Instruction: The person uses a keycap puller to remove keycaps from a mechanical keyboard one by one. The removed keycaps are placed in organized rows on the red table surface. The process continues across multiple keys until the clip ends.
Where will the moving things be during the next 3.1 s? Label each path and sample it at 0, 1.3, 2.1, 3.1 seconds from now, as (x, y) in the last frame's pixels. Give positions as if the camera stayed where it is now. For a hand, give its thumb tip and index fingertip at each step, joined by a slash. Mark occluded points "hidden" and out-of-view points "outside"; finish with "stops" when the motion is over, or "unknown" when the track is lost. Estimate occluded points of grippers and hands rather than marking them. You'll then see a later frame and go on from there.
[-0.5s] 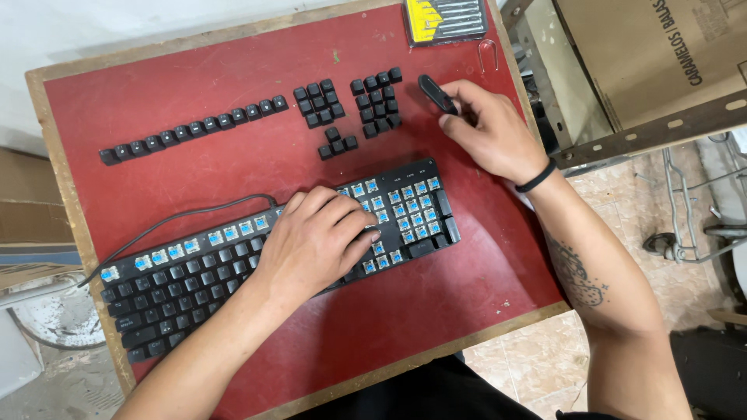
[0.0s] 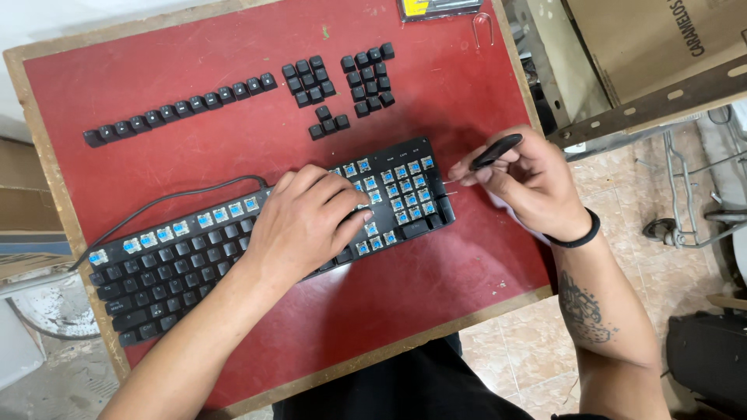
black-handled wire keycap puller: (490, 155) (503, 174) (536, 184) (470, 192)
left hand: (366, 207)/(360, 202) (380, 216)/(376, 204) (437, 222)/(439, 192) (443, 211)/(431, 205)
right hand: (483, 169)/(480, 156) (477, 197)/(469, 192) (481, 205)/(500, 197) (438, 214)/(440, 197)

